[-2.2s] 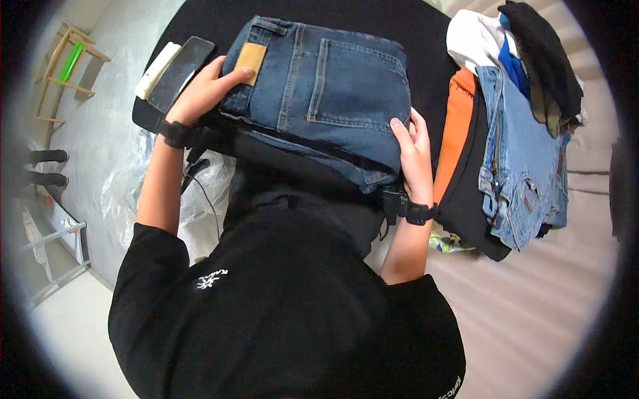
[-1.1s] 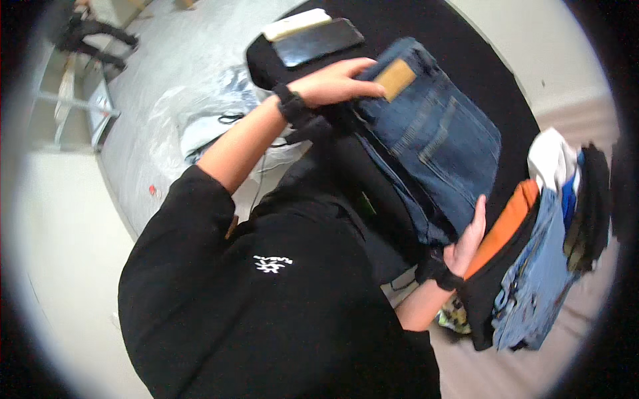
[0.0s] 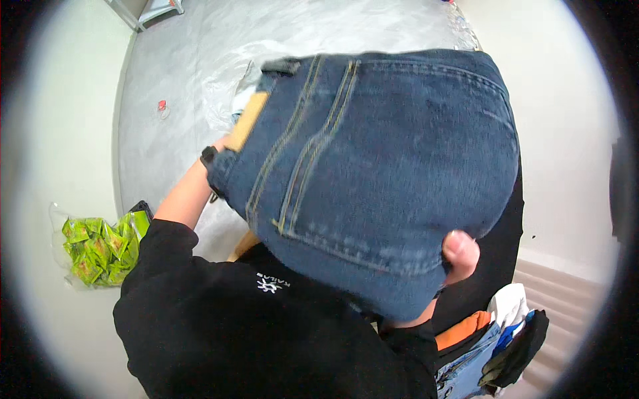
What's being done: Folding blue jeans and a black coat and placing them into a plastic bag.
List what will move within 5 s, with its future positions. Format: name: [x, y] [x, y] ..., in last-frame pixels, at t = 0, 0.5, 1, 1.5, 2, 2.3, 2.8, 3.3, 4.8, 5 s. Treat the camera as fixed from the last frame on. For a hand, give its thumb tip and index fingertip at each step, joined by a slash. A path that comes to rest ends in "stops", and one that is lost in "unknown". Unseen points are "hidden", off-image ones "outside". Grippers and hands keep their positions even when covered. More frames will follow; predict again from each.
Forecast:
folded dark blue jeans: [369, 170] [347, 135] [299, 78] [261, 110] [228, 115] [236, 124] [269, 103] [293, 93] [300, 77] [297, 91]
clear plastic bag: [240, 75] [240, 75] [240, 75] [240, 75] [240, 75] [302, 82] [303, 59] [302, 87] [302, 99] [300, 103]
left hand: [281, 133]/[291, 122] [253, 115]/[259, 121] unknown
right hand: [453, 238]/[448, 190] [358, 143]/[368, 111] [288, 87]/[298, 67] [316, 143]/[316, 126] [305, 119]/[294, 111] [317, 125]/[323, 115] [351, 75]/[358, 64] [356, 70]/[362, 59] [362, 68]/[358, 57] [362, 68]/[359, 58]

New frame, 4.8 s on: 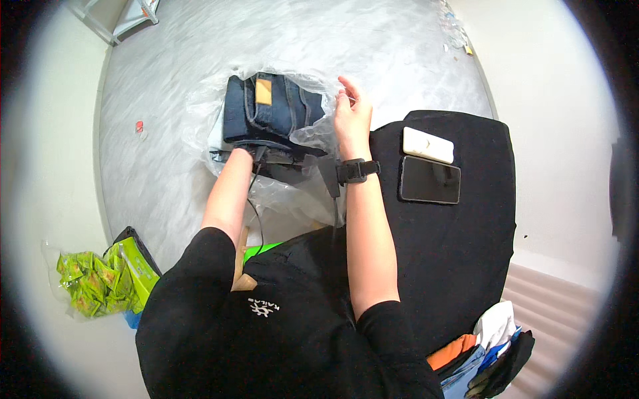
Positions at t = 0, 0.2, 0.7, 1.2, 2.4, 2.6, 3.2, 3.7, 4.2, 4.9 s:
folded dark blue jeans: [274, 112] [271, 135] stops
clear plastic bag: [275, 145] [273, 149] [260, 148] [279, 193] [374, 252] stops
left hand: [227, 103]/[256, 102] [210, 104]/[238, 102] [172, 89]/[182, 79] [299, 189]/[295, 173] [489, 316]/[492, 312] [471, 315]/[474, 313] [467, 283]/[467, 283] [457, 287]/[456, 286] stops
right hand: [346, 94]/[342, 80] [346, 94]/[343, 81] [344, 93]/[345, 79] [335, 161]/[338, 136] [381, 302]/[380, 282] [403, 296]/[393, 286] [480, 297]/[476, 291] [471, 288]/[468, 281] [472, 306]/[476, 302] outside

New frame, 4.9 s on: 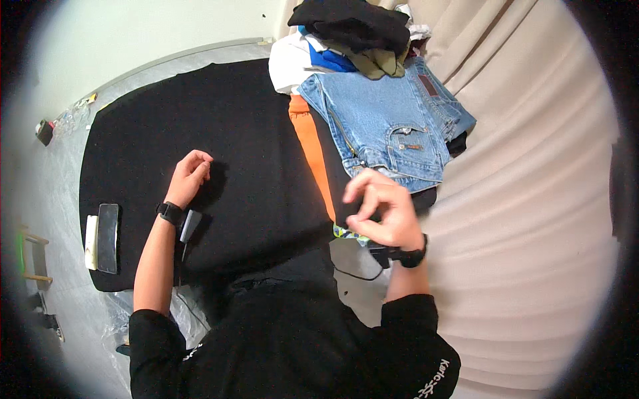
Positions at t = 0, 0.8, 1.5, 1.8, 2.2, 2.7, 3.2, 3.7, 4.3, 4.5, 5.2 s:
black coat with gold buttons: [351, 25] [340, 15] outside [364, 0] [377, 2] [400, 24] [412, 103] [396, 98] [390, 90] [385, 89] [342, 17]
right hand: [352, 220]/[368, 217] [353, 42]/[349, 14] outside outside outside [457, 11]/[457, 9] [475, 118]/[470, 107] [453, 102]/[445, 89] [384, 113]/[384, 89] [402, 95]/[399, 80] outside

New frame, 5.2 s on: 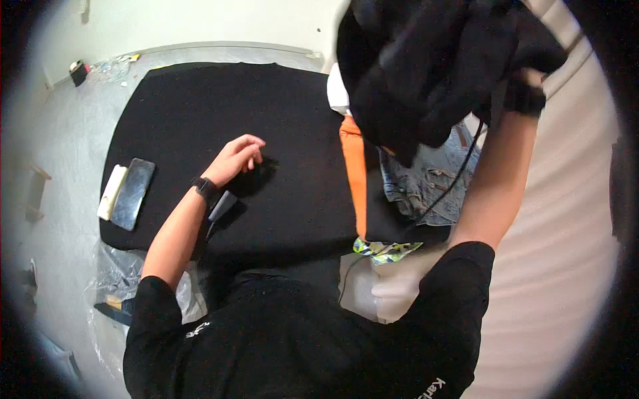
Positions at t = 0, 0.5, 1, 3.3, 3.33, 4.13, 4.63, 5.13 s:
black coat with gold buttons: [429, 65] [239, 137] [229, 151] [261, 148] [261, 148] [269, 147] [264, 143] [258, 143]
left hand: [265, 143]/[271, 145] [209, 132]/[203, 118] [150, 120]/[147, 104] [155, 96]/[156, 99] [149, 90]/[151, 93] [218, 176]/[209, 172] [187, 128]/[181, 131] [155, 94]/[151, 89]
right hand: [522, 38]/[518, 24] [327, 117]/[324, 111] [340, 155]/[345, 143] [376, 135]/[375, 126] [376, 134]/[375, 125] [372, 147]/[371, 144] [307, 200]/[307, 186] [356, 168]/[351, 162]

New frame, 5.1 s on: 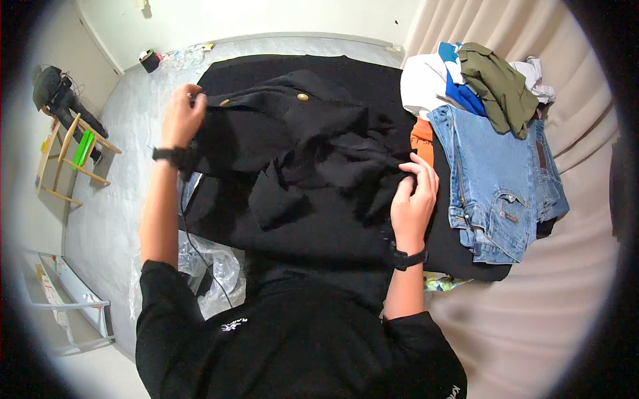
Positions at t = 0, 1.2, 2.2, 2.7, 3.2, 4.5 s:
black coat with gold buttons: [305, 145] [303, 170] [374, 167] [327, 178] [319, 156] [283, 127]
left hand: [201, 94]/[197, 89] [238, 184]/[241, 176] [438, 14]/[433, 3] [351, 136]/[355, 130] [287, 15]/[289, 13] [155, 4]/outside
right hand: [411, 177]/[406, 170] [352, 201]/[364, 177] [357, 237]/[356, 219] [341, 250]/[343, 244] [362, 210]/[385, 184] [351, 22]/[372, 11]

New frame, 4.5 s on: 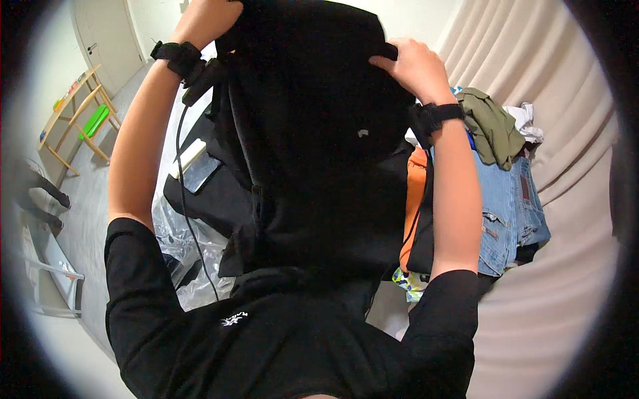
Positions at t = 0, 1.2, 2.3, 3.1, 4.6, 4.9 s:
black coat with gold buttons: [310, 130] [300, 160] [318, 119] [309, 153] [311, 126] [313, 138]
left hand: [233, 2]/outside outside outside [251, 145]/[252, 140] [197, 77]/[206, 76] [231, 118]/[233, 108]
right hand: [375, 58]/[393, 52] [346, 102]/[358, 97] [445, 18]/[443, 16] [363, 197]/[377, 191] [434, 139]/[441, 128] [353, 170]/[353, 168]

